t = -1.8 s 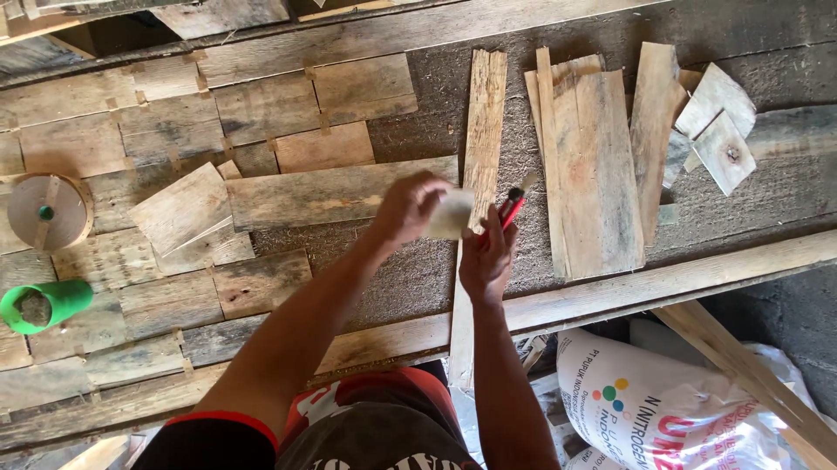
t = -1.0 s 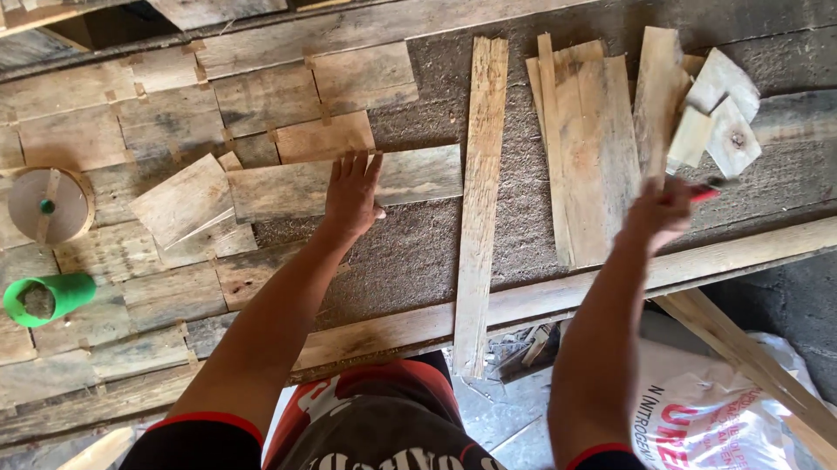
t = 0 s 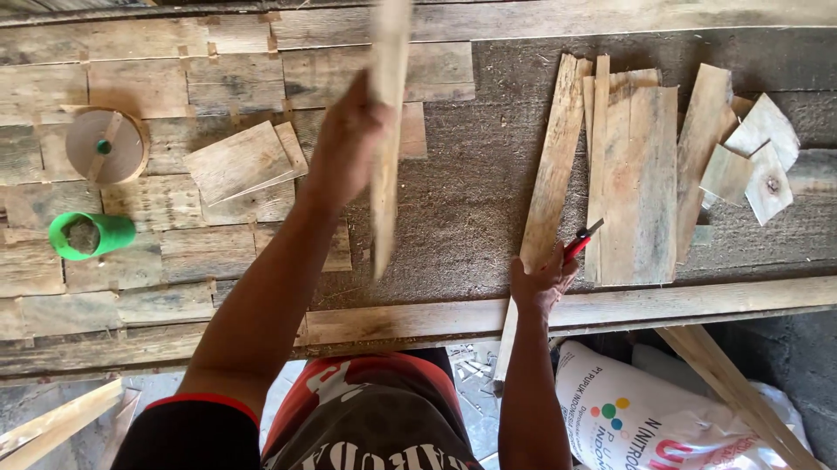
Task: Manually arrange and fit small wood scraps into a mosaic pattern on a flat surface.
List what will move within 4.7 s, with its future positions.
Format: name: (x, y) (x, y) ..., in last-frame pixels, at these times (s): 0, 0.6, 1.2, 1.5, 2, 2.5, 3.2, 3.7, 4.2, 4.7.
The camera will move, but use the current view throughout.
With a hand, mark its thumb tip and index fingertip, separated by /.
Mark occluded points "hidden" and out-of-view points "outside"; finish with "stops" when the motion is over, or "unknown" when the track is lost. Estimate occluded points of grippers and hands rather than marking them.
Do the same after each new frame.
red utility knife: (581, 242) (574, 236) (564, 204) (558, 188) (550, 163) (557, 169) (559, 161) stops
long narrow wooden slat: (545, 219) (538, 217) (532, 189) stops
wide stained wood veneer plank: (387, 131) (376, 165) (415, 146) (448, 136) (445, 131) (440, 132) (440, 129) stops
left hand: (390, 104)/(392, 71) (344, 170)/(359, 165) (381, 162)/(389, 169) (333, 173)/(334, 169) (343, 192)/(345, 162) (348, 183)/(348, 161) stops
right hand: (517, 262)/(564, 242) (514, 250)/(561, 240) (501, 175)/(498, 171) (532, 159)/(526, 158) (530, 153)/(531, 156) (521, 155)/(527, 169) (516, 149)/(520, 164) stops

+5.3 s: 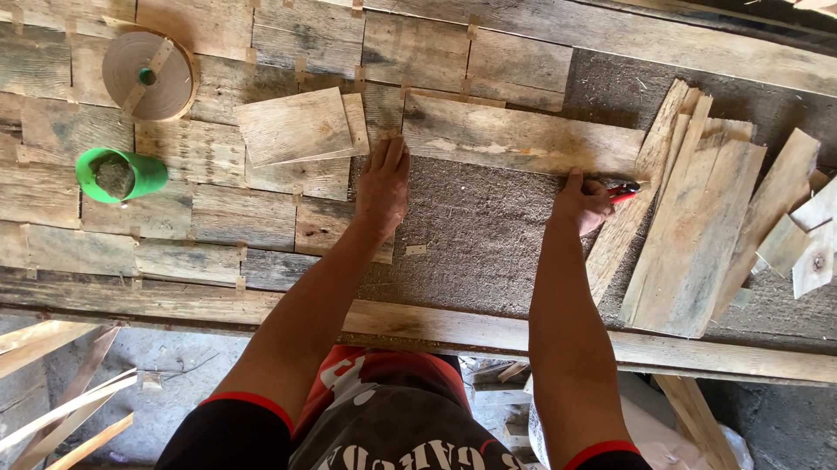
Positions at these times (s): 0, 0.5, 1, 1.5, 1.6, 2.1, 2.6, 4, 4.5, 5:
red utility knife: (623, 193) (624, 197) (640, 256) (643, 276) (648, 286) (640, 287) (591, 292) (557, 289) stops
long narrow wooden slat: (621, 231) (621, 231) (609, 242) (610, 251) (614, 257) (611, 262) (595, 251) (551, 242) (548, 244) (544, 245)
wide stained wood veneer plank: (522, 137) (520, 135) (518, 135) (517, 138) (518, 144) (508, 144) stops
left hand: (400, 175)/(403, 142) (413, 164)/(414, 146) (410, 164)/(419, 136) (416, 162)/(415, 143) (418, 164)/(418, 148) (451, 170)/(430, 131) (464, 173)/(461, 114) (468, 167)/(456, 110) stops
right hand: (576, 167)/(580, 185) (593, 174)/(584, 186) (575, 250)/(627, 262) (579, 274)/(609, 281) (579, 284)/(610, 290) (579, 280)/(612, 290) (546, 309)/(562, 291) (512, 308)/(535, 294) stops

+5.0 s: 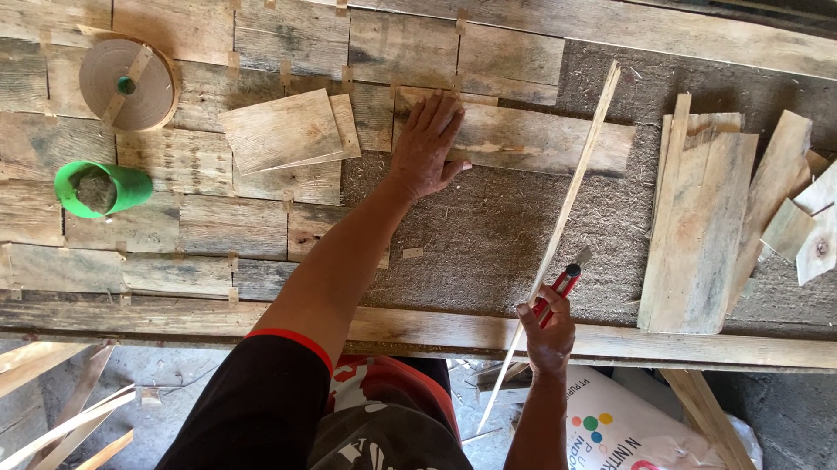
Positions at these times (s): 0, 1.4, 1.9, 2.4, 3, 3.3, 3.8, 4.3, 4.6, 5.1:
red utility knife: (564, 283) (537, 230) (550, 232) (529, 220) (497, 202) (499, 201) (497, 201) stops
long narrow wooden slat: (555, 240) (499, 208) (514, 207) (492, 198) (468, 189) stops
left hand: (473, 166)/(459, 105) (471, 160)/(462, 106) (469, 158)/(460, 107) (463, 145)/(455, 100) (463, 146)/(458, 99) (463, 146)/(462, 100) (462, 144)/(461, 101) (464, 145)/(462, 100) (463, 146)/(461, 102) (457, 139)/(462, 102)
right hand: (518, 306)/(542, 289) (469, 242)/(513, 236) (480, 241)/(525, 237) (462, 237)/(508, 228) (439, 225)/(489, 209) stops

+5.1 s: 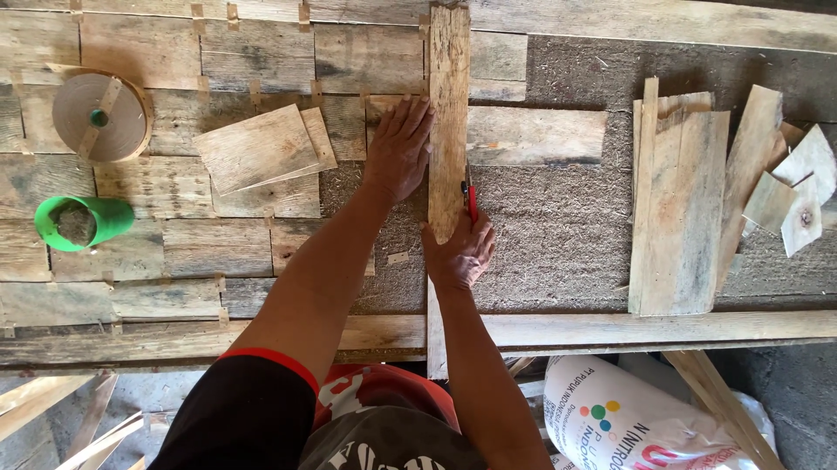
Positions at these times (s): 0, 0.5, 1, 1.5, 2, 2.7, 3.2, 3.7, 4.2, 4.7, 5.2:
red utility knife: (471, 200) (471, 200) (472, 200) (474, 199) (493, 162) (470, 129) (471, 137) (467, 168) (474, 172) (471, 123) (467, 128)
left hand: (431, 143)/(432, 106) (414, 136)/(428, 106) (414, 145)/(433, 110) (443, 155)/(433, 116) (445, 150)/(452, 110) (444, 142)/(449, 111) (442, 144)/(449, 109) (440, 153)/(447, 110) stops
right hand: (423, 227)/(466, 211) (419, 225)/(467, 210) (420, 227)/(468, 210) (422, 227)/(470, 210) (485, 190)/(484, 173) (470, 171)/(481, 122) (475, 175)/(476, 132) (471, 209)/(473, 165) (476, 214)/(482, 174) (472, 159)/(479, 117) (477, 167)/(477, 125)

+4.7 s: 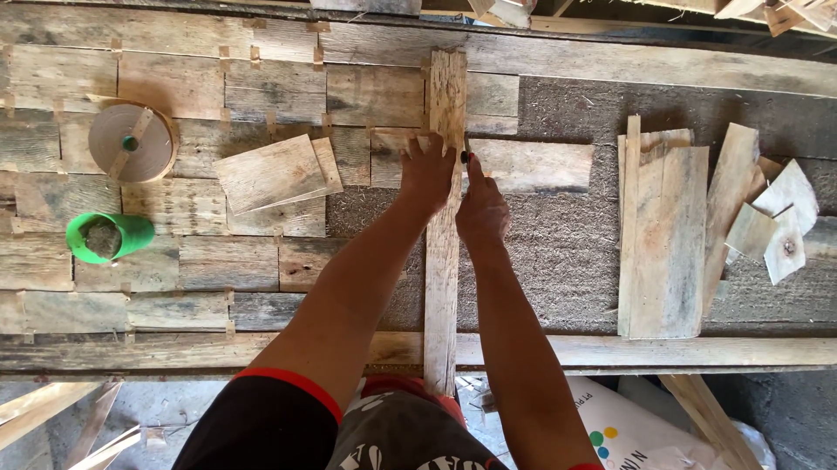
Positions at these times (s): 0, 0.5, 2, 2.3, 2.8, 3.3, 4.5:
red utility knife: (468, 158) (464, 163) (465, 154) (463, 154) (460, 191) (461, 240) (508, 140)
long narrow wooden slat: (442, 223) (441, 224) (440, 219) (439, 221) (439, 221) (438, 223) (536, 230)
wide stained wood veneer plank: (483, 162) (483, 162) (483, 162) (483, 162) (483, 162) (483, 162) (522, 170)
right hand: (469, 191)/(475, 153) (474, 198)/(473, 159) (468, 187)/(473, 151) (472, 182)/(473, 148) (473, 223)/(466, 189) (453, 265)/(451, 241) (489, 174)/(502, 146)

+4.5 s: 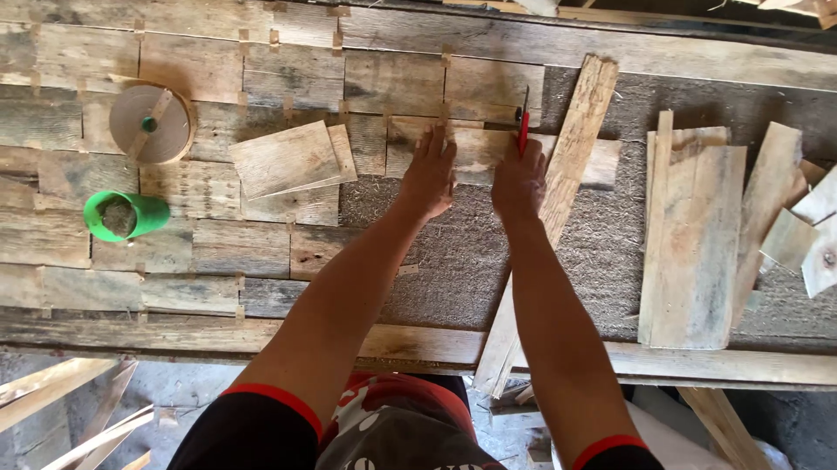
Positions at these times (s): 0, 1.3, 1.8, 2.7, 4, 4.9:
red utility knife: (523, 128) (508, 130) (508, 131) (510, 132) (443, 123) (423, 119)
wide stained wood veneer plank: (536, 159) (541, 156) (546, 159) (543, 162) (470, 167) (452, 159)
short rectangular veneer piece with dark stain: (435, 149) (436, 148) (453, 138) (285, 160) (253, 172) (253, 172)
left hand: (450, 176)/(451, 137) (392, 159)/(389, 159) (427, 159)/(427, 163) (249, 193)/(252, 195) (374, 188)/(384, 164) (384, 190)/(391, 161)
right hand: (502, 163)/(517, 134) (495, 160)/(495, 127) (490, 163)/(495, 129) (496, 161)/(501, 130) (434, 208)/(440, 142) (415, 200)/(421, 132)

